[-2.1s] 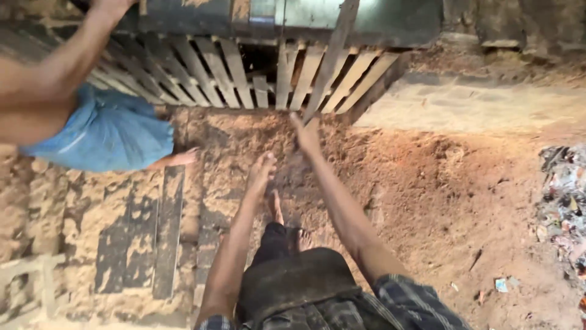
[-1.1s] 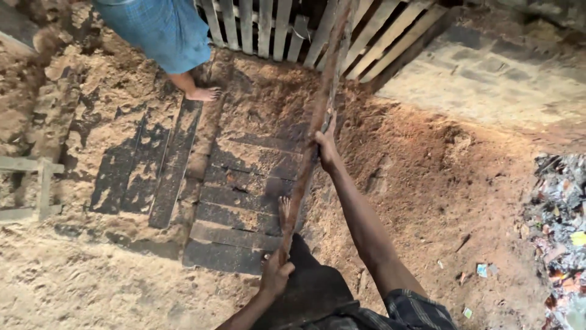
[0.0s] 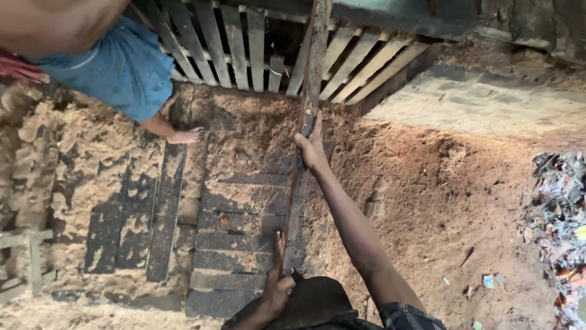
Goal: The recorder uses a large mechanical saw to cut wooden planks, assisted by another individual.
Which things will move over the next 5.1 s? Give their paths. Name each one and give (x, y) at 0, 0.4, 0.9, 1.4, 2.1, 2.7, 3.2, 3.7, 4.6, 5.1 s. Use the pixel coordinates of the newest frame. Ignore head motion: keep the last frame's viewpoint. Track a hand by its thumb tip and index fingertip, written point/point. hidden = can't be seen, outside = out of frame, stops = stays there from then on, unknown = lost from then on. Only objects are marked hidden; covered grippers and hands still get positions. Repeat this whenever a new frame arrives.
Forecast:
long narrow wooden plank: (306, 128) (308, 109) (310, 87) (313, 53) (319, 16) outside outside hidden hidden hidden
short wide reddish wood slab: hidden outside outside outside outside outside outside (341, 85) outside outside
left hand: (290, 279)/(295, 261) (291, 264)/(292, 247) (291, 244)/(293, 236) (294, 219)/(295, 212) (299, 173)/(302, 168) (304, 107)/(302, 108) (279, 120)/(279, 118) (310, 181)/(307, 188) (298, 107)/(300, 115) (298, 95)/(297, 103)
right hand: (296, 137)/(322, 110) (296, 120)/(325, 89) (295, 93)/(324, 69) (297, 65)/(326, 52) (292, 122)/(310, 87) (301, 80)/(312, 50) (408, 3)/(415, 3) (320, 131)/(354, 101) (308, 30)/(340, 3) (297, 57)/(318, 30)

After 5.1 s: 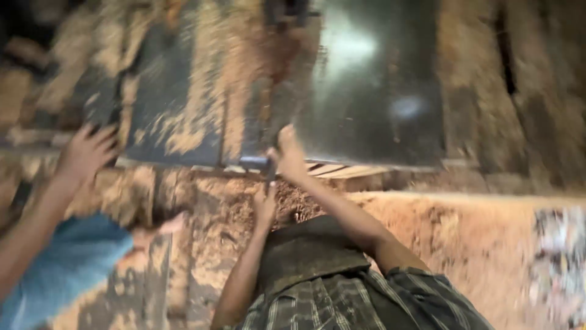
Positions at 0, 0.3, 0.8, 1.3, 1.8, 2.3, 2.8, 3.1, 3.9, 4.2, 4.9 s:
short wide reddish wood slab: (288, 87) (302, 100) hidden hidden hidden hidden hidden hidden hidden hidden hidden
thin dark bark-edged plank: hidden outside outside outside (428, 207) (431, 225) (342, 289) (319, 315) outside outside outside
left hand: (274, 183)/(276, 188) (115, 139)/(127, 138) (225, 215)/(219, 215) (293, 217)/(289, 220) (299, 233)/(300, 241) (296, 302)/(300, 294) outside outside outside outside outside
right hand: (270, 151)/(287, 126) (285, 146)/(298, 127) (482, 195)/(500, 197) (427, 223)/(437, 225) (311, 281)/(327, 260) (330, 245)/(338, 226) (308, 267)/(306, 266) (298, 321)/(298, 321) (264, 326)/(271, 306) outside/(278, 290) (263, 233)/(287, 206)

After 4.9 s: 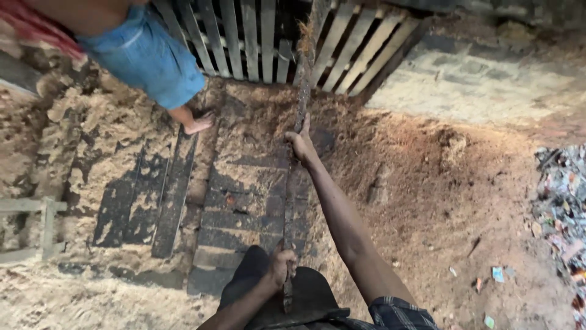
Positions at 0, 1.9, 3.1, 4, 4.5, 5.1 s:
thick orange-brown timber: hidden hidden (372, 53) (303, 151) (306, 226) (294, 301)
left hand: (293, 254)/(294, 246) (312, 111)/(312, 97) (321, 118)/(306, 98) (255, 230)/(256, 217) (290, 329)/(291, 312) outside

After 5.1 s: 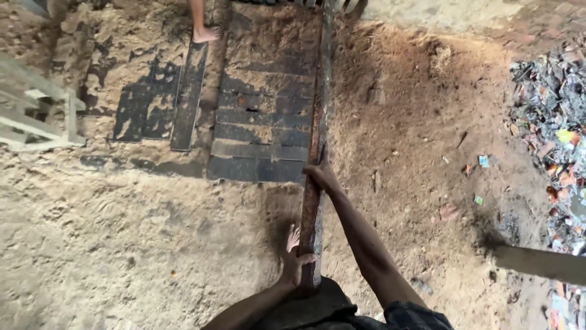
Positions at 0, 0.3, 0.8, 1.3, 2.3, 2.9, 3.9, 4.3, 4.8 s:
thick orange-brown timber: (319, 147) (322, 204) (318, 216) (313, 168) (311, 104) (310, 77) (315, 47) (313, 19) (310, 0)
left hand: (313, 255)/(310, 248) (315, 310)/(313, 292) (310, 312)/(310, 299) (304, 280)/(303, 266) (302, 222)/(300, 210) (302, 203)/(299, 188) (304, 180)/(302, 168) (302, 155)/(302, 146) (303, 130)/(299, 123)
right hand: (303, 170)/(329, 142) (306, 205)/(340, 171) (299, 208)/(332, 169) (289, 170)/(331, 136) (292, 83)/(328, 53) (294, 65)/(327, 35) (302, 41)/(335, 10) (300, 17)/outside outside

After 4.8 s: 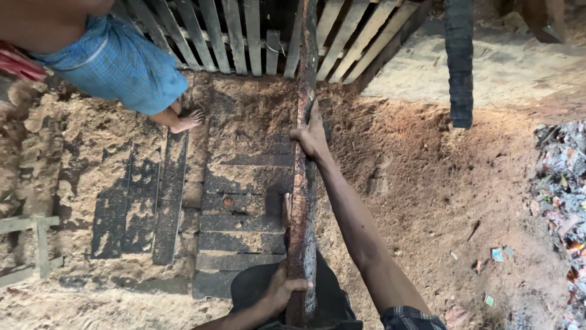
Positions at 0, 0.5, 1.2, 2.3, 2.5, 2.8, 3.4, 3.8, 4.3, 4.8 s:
thick orange-brown timber: (303, 156) (309, 131) (305, 89) (305, 9) outside outside outside outside hidden hidden
long blackish rough plank: (459, 62) (459, 62) (459, 62) (459, 62) (459, 62) (459, 62) (427, 46) (380, 35) (311, 121) (311, 190)
left hand: (307, 283)/(302, 259) (312, 254)/(306, 236) (308, 215)/(305, 206) (307, 129)/(280, 90) (307, 108)/(280, 69) (309, 82)/(285, 41) (304, 6)/outside (357, 90)/(350, 88) (275, 232)/(275, 240) (298, 314)/(295, 320)
right hand: (292, 135)/(320, 100) (296, 111)/(320, 76) (289, 76)/(316, 47) (295, 1)/outside (293, 21)/outside (296, 23)/outside (411, 127)/(453, 101) (365, 96)/(378, 96) (269, 205)/(287, 196) (289, 238)/(314, 216)

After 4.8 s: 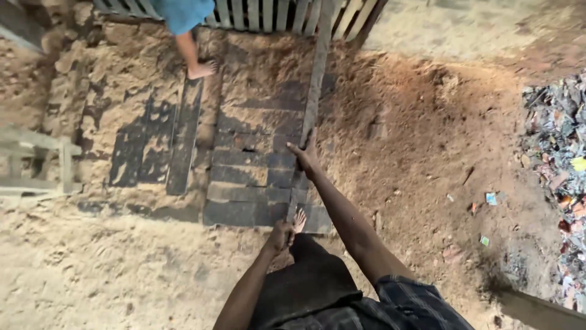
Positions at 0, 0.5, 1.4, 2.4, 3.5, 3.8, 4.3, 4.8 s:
long blackish rough plank: (312, 110) (313, 145) (279, 109) (287, 2) outside outside outside hidden
left hand: (294, 227)/(292, 233) (297, 299)/(296, 293) (260, 270)/(263, 260) (271, 169)/(274, 166) (285, 42)/(282, 47) (282, 29)/(280, 34) (310, 0)/(314, 1) (291, 79)/(294, 79)
right hand: (287, 146)/(314, 130) (292, 225)/(314, 197) (253, 167)/(285, 148) (266, 59)/(295, 50) outside outside (349, 12)/(354, 1) (293, 55)/(315, 33)

